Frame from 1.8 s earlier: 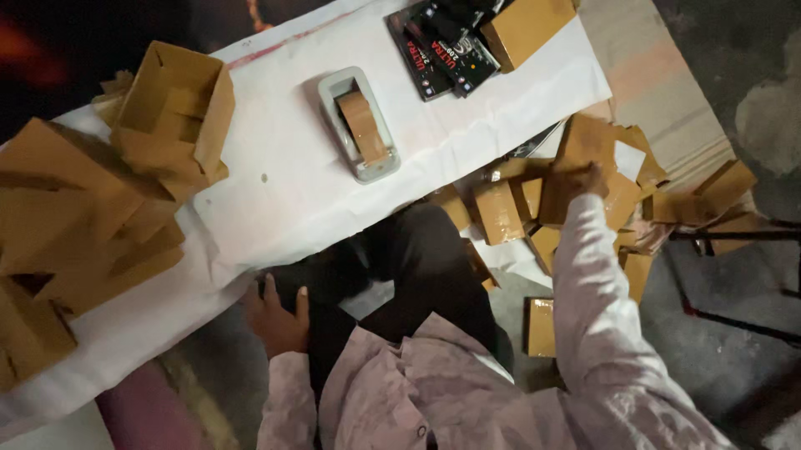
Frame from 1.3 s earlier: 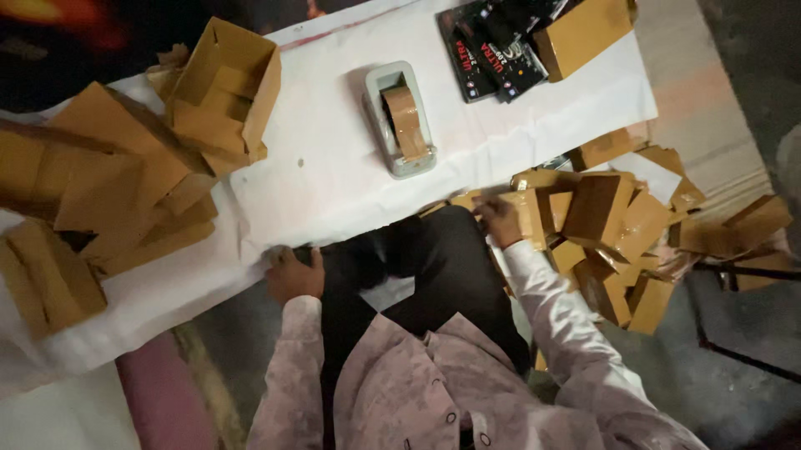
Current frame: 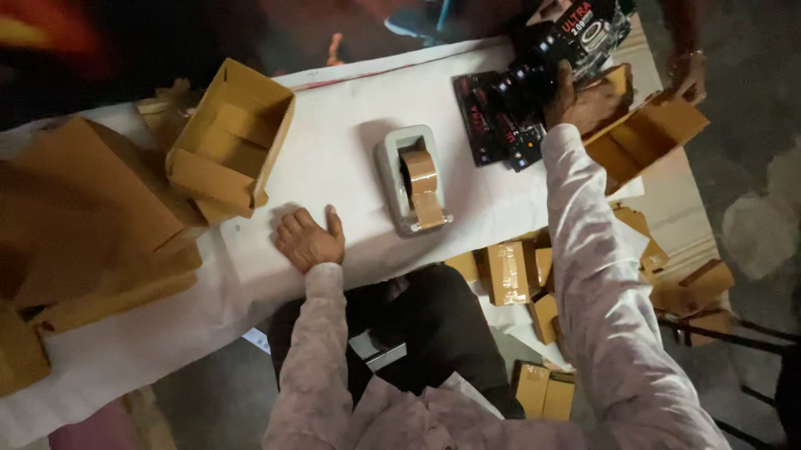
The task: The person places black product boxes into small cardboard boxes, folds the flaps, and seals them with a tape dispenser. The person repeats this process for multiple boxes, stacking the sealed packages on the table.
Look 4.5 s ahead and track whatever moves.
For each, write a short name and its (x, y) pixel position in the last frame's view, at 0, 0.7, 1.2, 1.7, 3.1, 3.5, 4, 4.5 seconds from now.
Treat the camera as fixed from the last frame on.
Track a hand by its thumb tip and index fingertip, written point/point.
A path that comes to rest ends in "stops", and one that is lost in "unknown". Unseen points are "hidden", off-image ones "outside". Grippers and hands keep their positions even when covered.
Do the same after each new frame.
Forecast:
small brown cardboard box: (232, 138) (232, 138) (268, 150) (329, 212) (312, 192) (326, 199) (330, 200) (331, 205)
black ULTRA product box: (586, 35) (520, 64) (453, 181) (381, 205) (321, 192) (331, 189) hidden hidden
left hand: (329, 207)/(301, 214) (338, 210)/(311, 206) (286, 200)/(282, 195) (326, 252)/(328, 244) (312, 234)/(300, 183) (329, 223)/(311, 168) (358, 235)/(339, 185) (414, 228)/(348, 183)
right hand: (561, 63)/(604, 73) (565, 112)/(533, 94) (476, 248)/(455, 188) (432, 237)/(388, 185) (343, 198)/(359, 158) (348, 198)/(358, 183) (378, 247)/(377, 234) (416, 200)/(419, 206)

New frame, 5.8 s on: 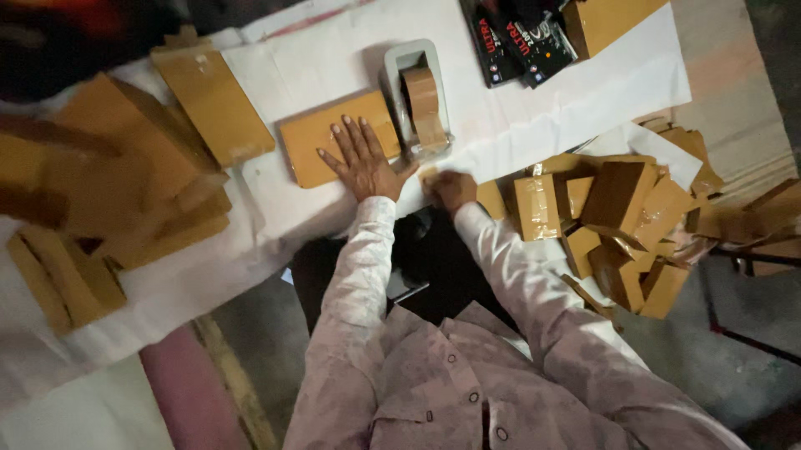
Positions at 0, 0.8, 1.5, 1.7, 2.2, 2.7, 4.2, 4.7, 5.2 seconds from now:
small brown cardboard box: (339, 139) (368, 137) (368, 140) (370, 139) (355, 151) (342, 147) (354, 150) (363, 144) (359, 143)
left hand: (421, 168)/(360, 123) (374, 174)/(329, 129) (370, 185)/(350, 126) (368, 168)/(351, 137) (380, 119)/(357, 101) (413, 167)/(372, 102) (397, 177)/(344, 114) (395, 171)/(345, 115) (396, 178)/(347, 113)
right hand: (434, 172)/(434, 175) (370, 129)/(392, 111) (380, 153)/(431, 121) (386, 170)/(431, 121) (386, 196)/(411, 145) (457, 153)/(464, 150) (412, 128)/(415, 124) (408, 100)/(409, 91) (399, 124)/(399, 107)

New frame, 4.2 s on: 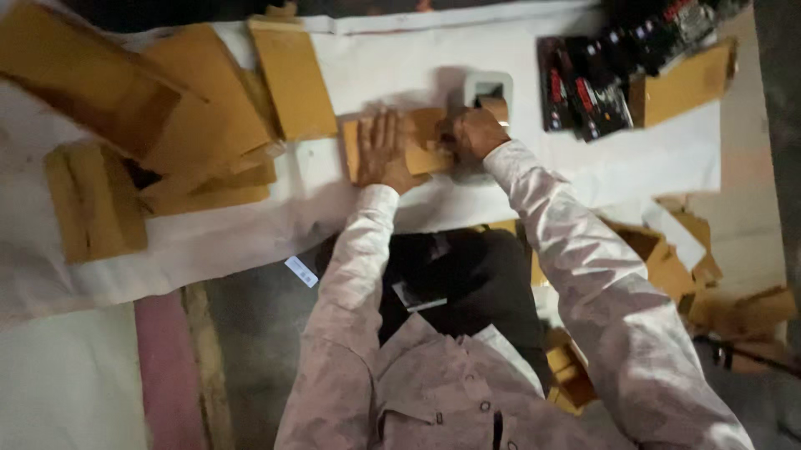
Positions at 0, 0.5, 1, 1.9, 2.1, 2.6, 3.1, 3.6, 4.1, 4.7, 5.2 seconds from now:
small brown cardboard box: (397, 145) (403, 143) (401, 141) (404, 142) (400, 143) (394, 141) (414, 141) (402, 168) (375, 170) (385, 156) (381, 161)
left hand: (430, 180)/(397, 110) (432, 173)/(398, 111) (430, 180)/(401, 109) (419, 153)/(405, 106) (420, 151)/(403, 107) (424, 170)/(399, 107) (428, 138)/(384, 102) (404, 158)/(367, 122) (434, 196)/(420, 132) (470, 174)/(433, 113) (463, 174)/(429, 113)
right hand: (452, 139)/(454, 136) (452, 113)/(454, 106) (442, 132)/(444, 117) (405, 169)/(425, 123) (394, 158)/(417, 107) (430, 245)/(432, 235) (407, 205)/(446, 155) (412, 215)/(433, 173) (457, 193)/(465, 177) (485, 149)/(491, 152) (479, 179)/(481, 183)

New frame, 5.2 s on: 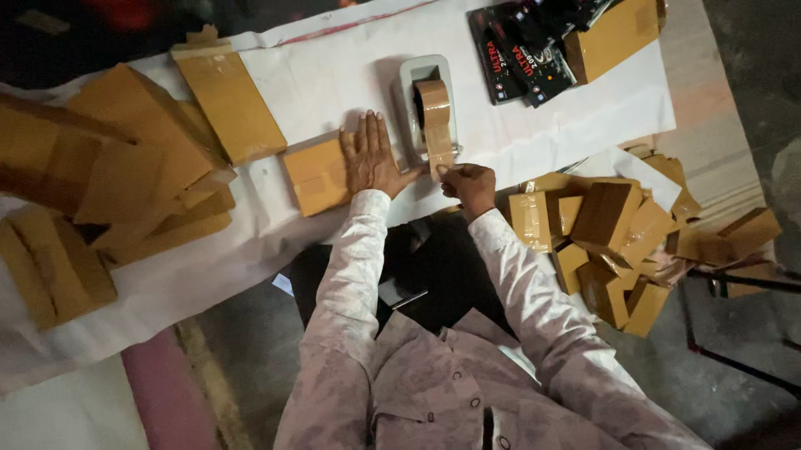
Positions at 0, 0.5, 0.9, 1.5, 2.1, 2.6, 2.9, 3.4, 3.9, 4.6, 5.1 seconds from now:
small brown cardboard box: (338, 171) (351, 177) (353, 165) (353, 159) (353, 163) (350, 165) (355, 160) (379, 154) (389, 158) (365, 160) (361, 163)
left hand: (424, 170)/(378, 113) (409, 178)/(345, 120) (392, 191)/(327, 133) (387, 183)/(330, 130) (347, 162)/(328, 132) (331, 146)/(314, 145) (334, 145)/(311, 147) (371, 176)/(368, 187) (405, 122)/(382, 97) (334, 119)/(330, 115) (355, 125)/(319, 117)
right hand: (445, 170)/(448, 174) (427, 175)/(426, 166) (397, 142)/(387, 112) (389, 175)/(396, 138) (351, 143)/(367, 106) (352, 132)/(366, 105) (360, 151)/(385, 118) (339, 135)/(342, 93) (389, 167)/(404, 131) (328, 188)/(346, 124) (348, 203)/(373, 158)

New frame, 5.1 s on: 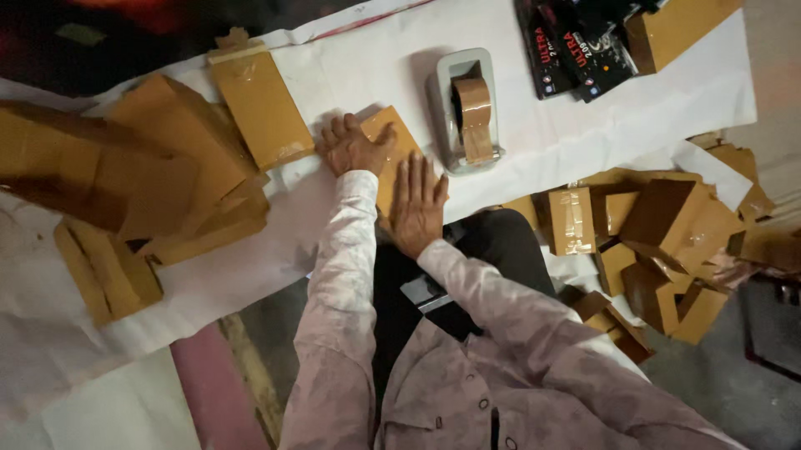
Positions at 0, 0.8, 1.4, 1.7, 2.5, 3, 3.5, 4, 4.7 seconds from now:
small brown cardboard box: (394, 166) (365, 169) (366, 166) (373, 169) (382, 154) (380, 161) (404, 160) (377, 160) (380, 173)
left hand: (389, 127)/(353, 119) (360, 144)/(322, 146) (317, 161)/(310, 160) (337, 197)/(326, 193) (314, 165)/(316, 147) (331, 154)/(323, 143) (403, 180)/(378, 163) (366, 162)/(339, 153) (358, 171)/(341, 174)
right hand: (381, 208)/(407, 162) (361, 146)/(391, 122) (422, 134)/(419, 130) (416, 183)/(422, 165) (326, 157)/(333, 113) (379, 143)/(395, 114) (425, 170)/(435, 173) (367, 139)/(375, 96) (370, 144)/(370, 107)

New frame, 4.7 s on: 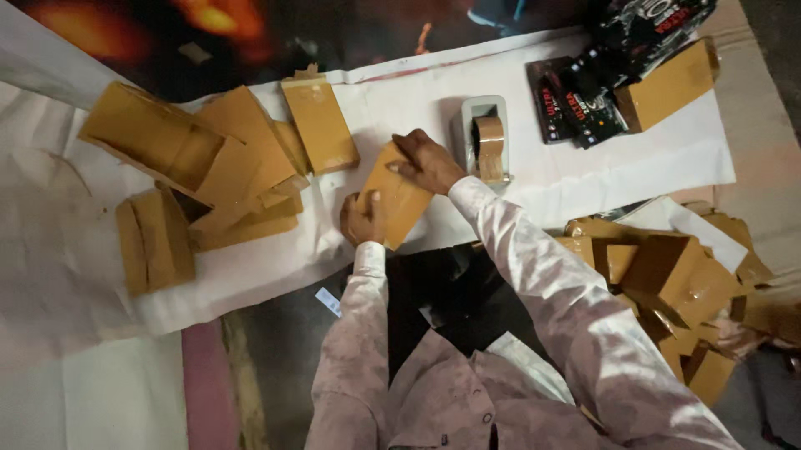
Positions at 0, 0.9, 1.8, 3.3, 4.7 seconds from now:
small brown cardboard box: (398, 194) (575, 239) hidden hidden hidden
black ULTRA product box: (593, 115) (593, 115) (593, 115) (570, 230) (403, 171)
left hand: (378, 192)/(362, 194) (551, 262)/(533, 259) (297, 312)/(290, 315) (360, 280)/(358, 283) (410, 259)/(389, 263)
right hand: (393, 165)/(396, 135) (586, 269)/(564, 265) (648, 211)/(643, 215) (579, 267)/(571, 266) (416, 252)/(414, 254)

